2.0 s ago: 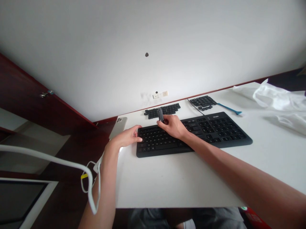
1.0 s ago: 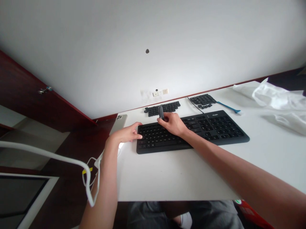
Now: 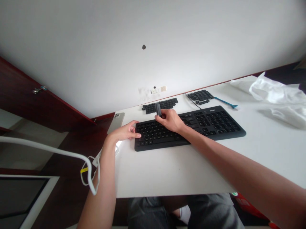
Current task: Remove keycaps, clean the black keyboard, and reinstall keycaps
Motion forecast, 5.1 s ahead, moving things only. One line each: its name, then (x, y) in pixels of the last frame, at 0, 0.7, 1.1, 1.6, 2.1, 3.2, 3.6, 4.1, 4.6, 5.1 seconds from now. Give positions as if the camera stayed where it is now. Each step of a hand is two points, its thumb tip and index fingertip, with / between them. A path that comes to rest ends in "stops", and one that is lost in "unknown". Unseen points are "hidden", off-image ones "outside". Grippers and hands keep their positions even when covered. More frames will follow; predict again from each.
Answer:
black keycap: (143, 109) (143, 109) (143, 109) (144, 109) (142, 112) (137, 130) stops
left hand: (142, 136)/(141, 125) (142, 135)/(141, 125) (144, 130)/(141, 126) (139, 115)/(143, 110) (140, 115)/(143, 112) (137, 132)/(138, 131) (136, 131)/(137, 132) (137, 132)/(138, 132) (138, 132)/(138, 132) (139, 131)/(139, 128)

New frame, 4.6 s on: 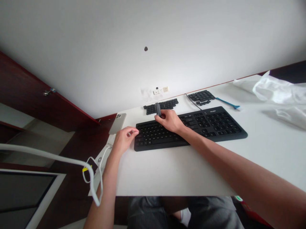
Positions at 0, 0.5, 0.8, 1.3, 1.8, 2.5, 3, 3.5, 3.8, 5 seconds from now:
black keycap: hidden hidden hidden (145, 108) (145, 108) (145, 108) (145, 108) (145, 108) (145, 108) (137, 117)
left hand: (138, 132)/(139, 132) (139, 132)/(139, 129) (140, 132)/(137, 124) (140, 133)/(139, 126) (140, 133)/(139, 126) (141, 132)/(138, 126) (140, 132)/(139, 125) (137, 115)/(141, 108) (142, 113)/(145, 107) (138, 119)/(139, 118)

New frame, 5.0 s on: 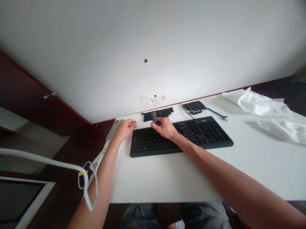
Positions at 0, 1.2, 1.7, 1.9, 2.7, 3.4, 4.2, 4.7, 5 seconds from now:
dark grey utility knife: (154, 118) (154, 119) (154, 119) (154, 119) (153, 119) (154, 119) (154, 119) (149, 121) (139, 121)
black keycap: (134, 124) (135, 134) (134, 134) (134, 134) (135, 132) (135, 133) (134, 132) hidden hidden
left hand: (135, 125)/(137, 124) (135, 135)/(136, 135) (135, 136)/(135, 133) (136, 135)/(135, 134) (137, 134)/(136, 131) (138, 134)/(137, 132) (139, 134)/(138, 132) (138, 132)/(139, 132) (134, 126)/(136, 126)
right hand: (152, 123)/(159, 127) (152, 124)/(159, 128) (152, 124)/(158, 128) (152, 124)/(158, 128) (152, 125)/(158, 128) (152, 125)/(158, 128) (153, 124)/(158, 129) (143, 127)/(145, 126) (135, 127)/(144, 129)

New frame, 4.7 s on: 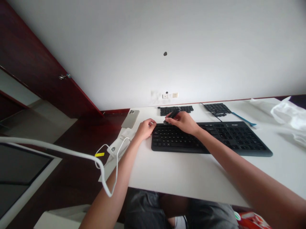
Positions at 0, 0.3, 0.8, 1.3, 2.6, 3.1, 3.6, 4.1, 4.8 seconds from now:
dark grey utility knife: (172, 115) (161, 113) (158, 116) (157, 117) (162, 117) (163, 119) (162, 119) (163, 120) (157, 123)
left hand: (156, 124)/(156, 125) (152, 118)/(154, 119) (149, 115)/(151, 117) (151, 121)/(155, 120) (154, 130)/(156, 129) (154, 130)/(155, 129) (154, 131)/(155, 130) stops
right hand: (166, 120)/(166, 120) (157, 119)/(165, 122) (154, 123)/(162, 125) (155, 124)/(161, 124) (157, 122)/(161, 123) (158, 124)/(157, 124) (159, 126)/(156, 124) (159, 127)/(156, 126) (156, 130)/(155, 128)

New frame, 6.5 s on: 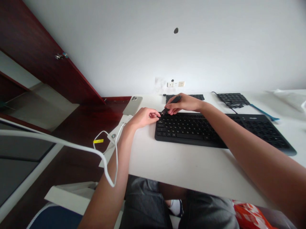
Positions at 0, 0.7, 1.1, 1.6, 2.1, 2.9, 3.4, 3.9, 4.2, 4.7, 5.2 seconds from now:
dark grey utility knife: (172, 104) (171, 108) (171, 107) (170, 107) (169, 107) (169, 107) (165, 106) (163, 106) (165, 107) stops
right hand: (166, 108)/(166, 110) (168, 115)/(164, 112) (167, 113)/(164, 111) (165, 115)/(163, 112) (164, 115)/(162, 113) (167, 113)/(165, 110) (162, 115)/(163, 113) (160, 114)/(165, 115) (160, 110)/(165, 114) (165, 111)/(163, 111) (164, 109)/(166, 113)

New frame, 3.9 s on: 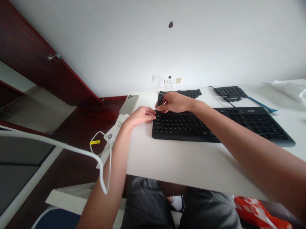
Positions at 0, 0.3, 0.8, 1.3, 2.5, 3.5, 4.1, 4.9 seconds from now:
dark grey utility knife: (159, 103) (161, 104) (163, 104) (163, 104) (164, 104) (159, 103) (162, 101) (166, 104)
left hand: (157, 119)/(156, 116) (159, 120)/(157, 116) (158, 120)/(157, 117) (160, 120)/(158, 115) (168, 121)/(158, 115) stops
right hand: (156, 112)/(162, 113) (156, 108)/(161, 111) (161, 108)/(159, 109) (159, 106)/(163, 110) (161, 107)/(163, 103) (158, 109)/(159, 108) (157, 104)/(162, 100) (161, 110)/(160, 109)

